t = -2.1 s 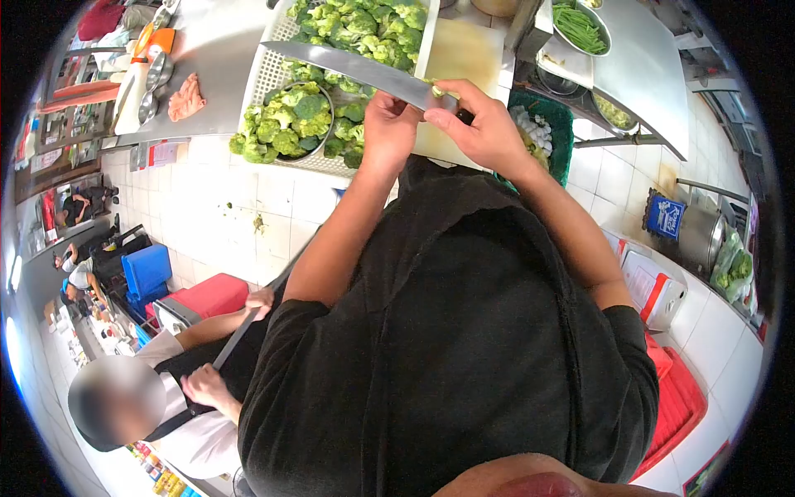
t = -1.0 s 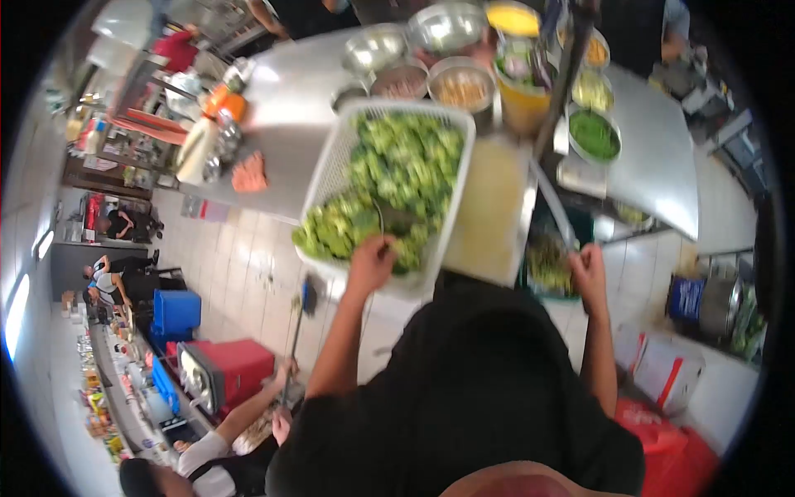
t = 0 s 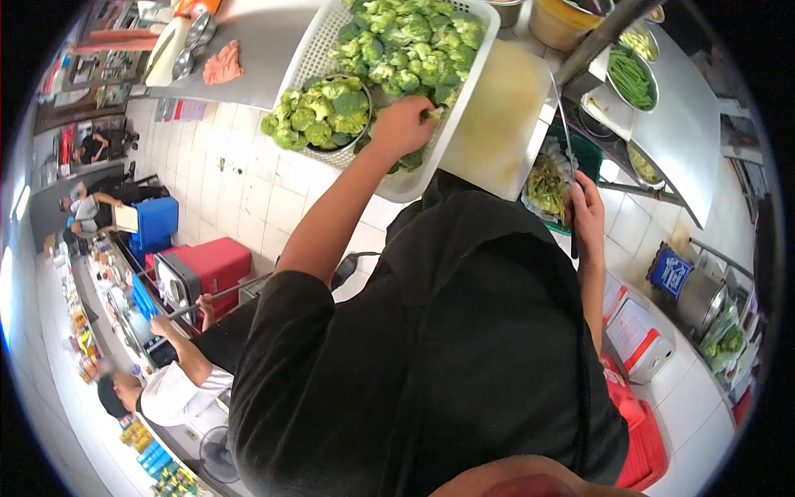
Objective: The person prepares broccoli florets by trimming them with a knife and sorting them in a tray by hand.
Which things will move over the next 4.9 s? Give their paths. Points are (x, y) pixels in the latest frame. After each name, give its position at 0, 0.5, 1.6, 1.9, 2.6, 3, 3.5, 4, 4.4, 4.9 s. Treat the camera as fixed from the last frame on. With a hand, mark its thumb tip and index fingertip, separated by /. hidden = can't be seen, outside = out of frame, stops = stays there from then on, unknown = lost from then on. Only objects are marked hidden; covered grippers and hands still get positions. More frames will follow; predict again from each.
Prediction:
large kitchen knife: (570, 159) (423, 100) (537, 106) (588, 152) (585, 178) (584, 183) (573, 169) (469, 98) (407, 93) (424, 85)
broccoli floret: (432, 114) (445, 126) (441, 134) (399, 150) hidden hidden hidden hidden hidden hidden
broccoli floret: hidden hidden hidden hidden hidden hidden (443, 99) (449, 96) (425, 109) (444, 112)
left hand: (434, 121)/(428, 107) (456, 140)/(459, 125) (438, 142)/(443, 129) (391, 158)/(397, 145) (412, 136)/(413, 117) (426, 115)/(423, 93) (443, 108)/(447, 88) (440, 100)/(442, 91) (430, 105)/(431, 92) (456, 111)/(456, 99)
right hand: (574, 184)/(572, 174) (473, 151)/(475, 116) (555, 162)/(567, 140) (592, 189)/(607, 177) (584, 195)/(585, 200) (582, 199)/(587, 199) (572, 198)/(577, 193) (497, 148)/(502, 122) (447, 139)/(456, 107) (462, 132)/(471, 98)

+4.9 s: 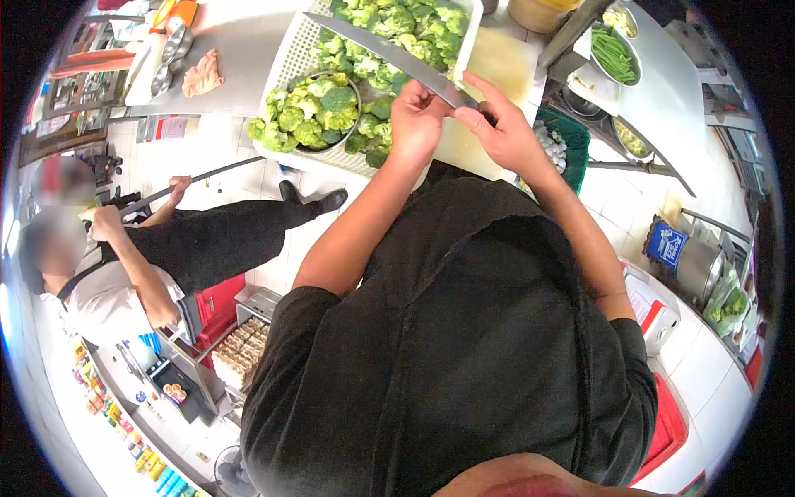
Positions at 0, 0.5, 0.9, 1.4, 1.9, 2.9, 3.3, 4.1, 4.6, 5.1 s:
large kitchen knife: (416, 70) (469, 64) (570, 114) (573, 152) (563, 165) (572, 158) (589, 168) (606, 189) (608, 168) (539, 88)
broccoli floret: (437, 97) (468, 91) (384, 138) hidden hidden hidden hidden hidden hidden hidden
broccoli floret: hidden hidden hidden hidden hidden (415, 83) (391, 87) (407, 83) (429, 78) (508, 107)
left hand: (449, 95)/(448, 83) (469, 100)/(467, 84) (378, 142)/(382, 125) (412, 97)/(402, 82) (415, 96)/(407, 79) (417, 92)/(407, 79) (399, 91)/(393, 85) (396, 78)/(391, 74) (425, 72)/(414, 58) (499, 99)/(501, 84)
right hand: (459, 114)/(464, 81) (488, 97)/(485, 80) (576, 146)/(578, 137) (576, 169)/(575, 166) (568, 183)/(565, 180) (574, 183)/(571, 178) (589, 198)/(589, 192) (604, 212)/(602, 209) (607, 197)/(607, 189) (577, 156)/(574, 119)

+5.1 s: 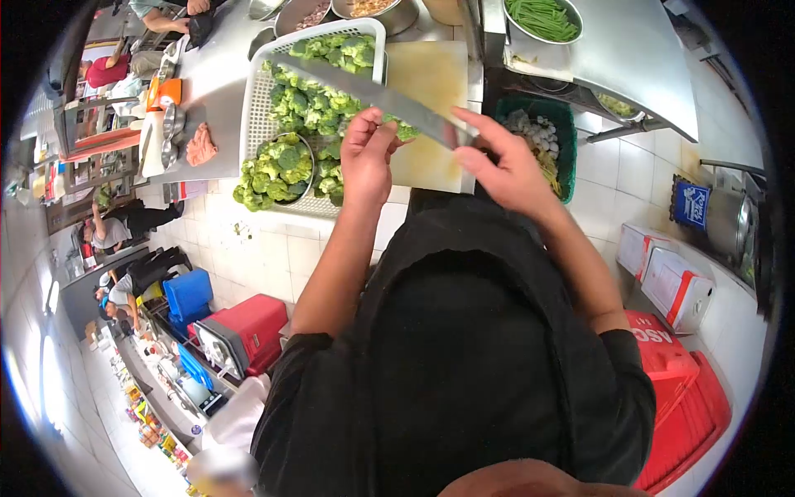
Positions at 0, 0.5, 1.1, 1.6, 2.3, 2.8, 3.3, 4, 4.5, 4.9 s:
large kitchen knife: (397, 106) (366, 131) (368, 131) (376, 104) (518, 127) (528, 142) (509, 141) (406, 95) (383, 111) (357, 150)
broccoli floret: (400, 128) (415, 126) (416, 128) (421, 144) (320, 195) hidden hidden hidden hidden hidden
broccoli floret: hidden hidden hidden hidden hidden hidden (346, 136) (406, 162) (395, 145) (406, 141)
left hand: (387, 126)/(386, 110) (406, 134)/(401, 115) (416, 138)/(409, 119) (420, 133)/(422, 125) (320, 201)/(317, 187) (325, 167)/(319, 154) (340, 139)/(339, 134) (399, 158)/(394, 139) (388, 144)/(391, 133) (403, 155)/(399, 136)
right hand: (459, 156)/(458, 114) (422, 172)/(433, 115) (419, 173)/(434, 125) (418, 150)/(433, 123) (535, 162)/(543, 165) (537, 166)/(540, 162) (519, 172)/(522, 163) (411, 157)/(416, 120) (410, 159)/(422, 119) (392, 191)/(411, 135)

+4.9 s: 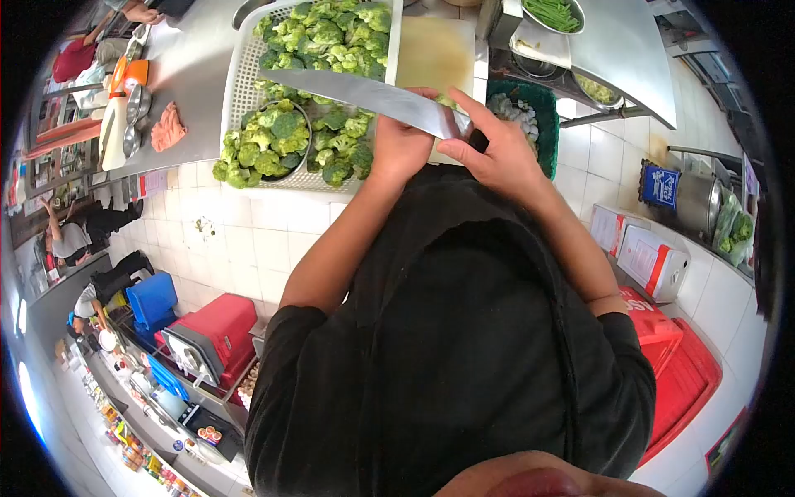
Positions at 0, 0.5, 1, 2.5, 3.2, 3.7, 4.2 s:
large kitchen knife: (397, 104) (396, 106) (444, 72) (530, 116) (436, 56) (343, 79) (355, 101)
broccoli floret: (442, 103) (442, 107) (438, 120) hidden hidden hidden hidden
broccoli floret: hidden hidden hidden (372, 88) (378, 95) (389, 112) (404, 103)
left hand: (438, 117)/(434, 97) (446, 121)/(435, 102) (433, 121)/(429, 110) (373, 98)/(369, 84) (366, 108)/(357, 89) (382, 117)/(378, 95) (401, 113)/(403, 94)
right hand: (442, 150)/(456, 95) (443, 150)/(455, 101) (466, 112)/(474, 92) (537, 143)/(536, 136) (465, 74)/(433, 86) (406, 124)/(400, 94) (417, 140)/(416, 98)

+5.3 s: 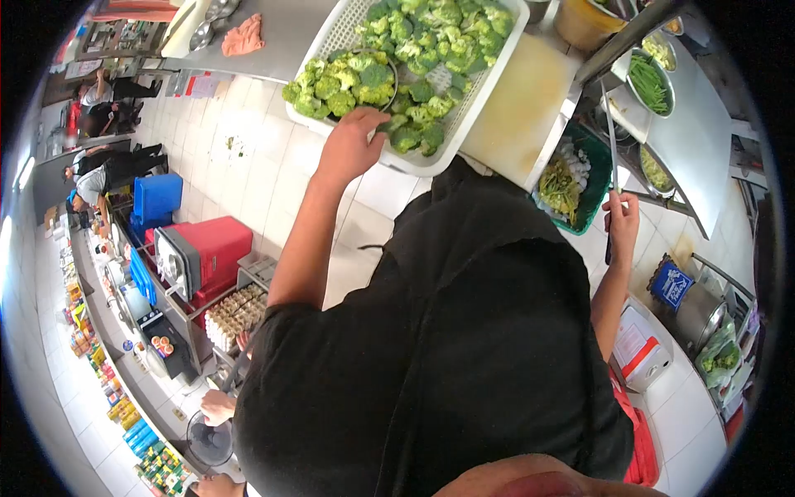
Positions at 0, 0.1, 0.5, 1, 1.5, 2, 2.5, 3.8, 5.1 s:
large kitchen knife: (615, 168) (615, 173) (610, 178) (600, 172) (596, 125) (521, 49) (468, 52) (439, 65) (513, 82)
yellow-green broccoli floret: hidden hidden hidden outside outside (479, 56) (466, 72) (473, 76) (498, 85)
left hand: (380, 131)/(385, 116) (378, 123)/(383, 108) (394, 20)/(388, 9) (418, 1)/outside outside (469, 71)/(474, 55) (461, 85)/(467, 68) (463, 81)/(474, 76) (499, 92)/(505, 84)
right hand: (614, 193)/(616, 200) (615, 195)/(615, 200) (607, 197)/(612, 193) (597, 200)/(599, 193) (597, 156)/(589, 143) (543, 65)/(508, 70) (484, 86)/(484, 72) (475, 113)/(493, 71) (523, 92)/(510, 86)

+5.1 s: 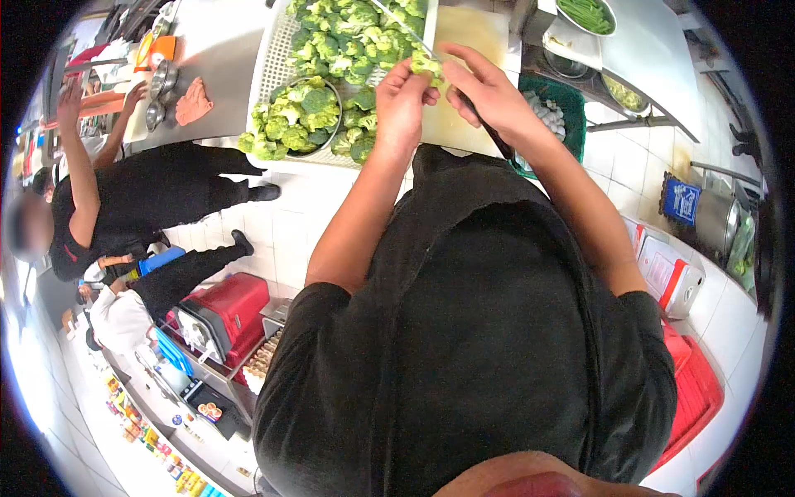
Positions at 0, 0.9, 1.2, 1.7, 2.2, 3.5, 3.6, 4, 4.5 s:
large kitchen knife: (435, 58) (532, 53) (573, 90) (573, 123) (573, 149) (542, 126) (538, 122) (532, 115) (542, 124)
yellow-green broccoli floret: (426, 67) (411, 72) (409, 75) (469, 63) (536, 60) (329, 134) (316, 141) (305, 142) (308, 137)
left hand: (429, 73)/(433, 63) (422, 84)/(406, 68) (422, 85)/(395, 71) (481, 77)/(460, 61) (546, 75)/(533, 58) (337, 144)/(320, 126) (324, 152)/(308, 136) (313, 152)/(297, 137) (316, 145)/(298, 128)
right hand: (446, 64)/(435, 64) (547, 92)/(551, 79) (579, 122)/(585, 126) (582, 160)/(587, 140) (585, 197)/(587, 177) (556, 152)/(559, 141) (553, 149)/(555, 138) (547, 142)/(549, 131) (554, 154)/(559, 142)

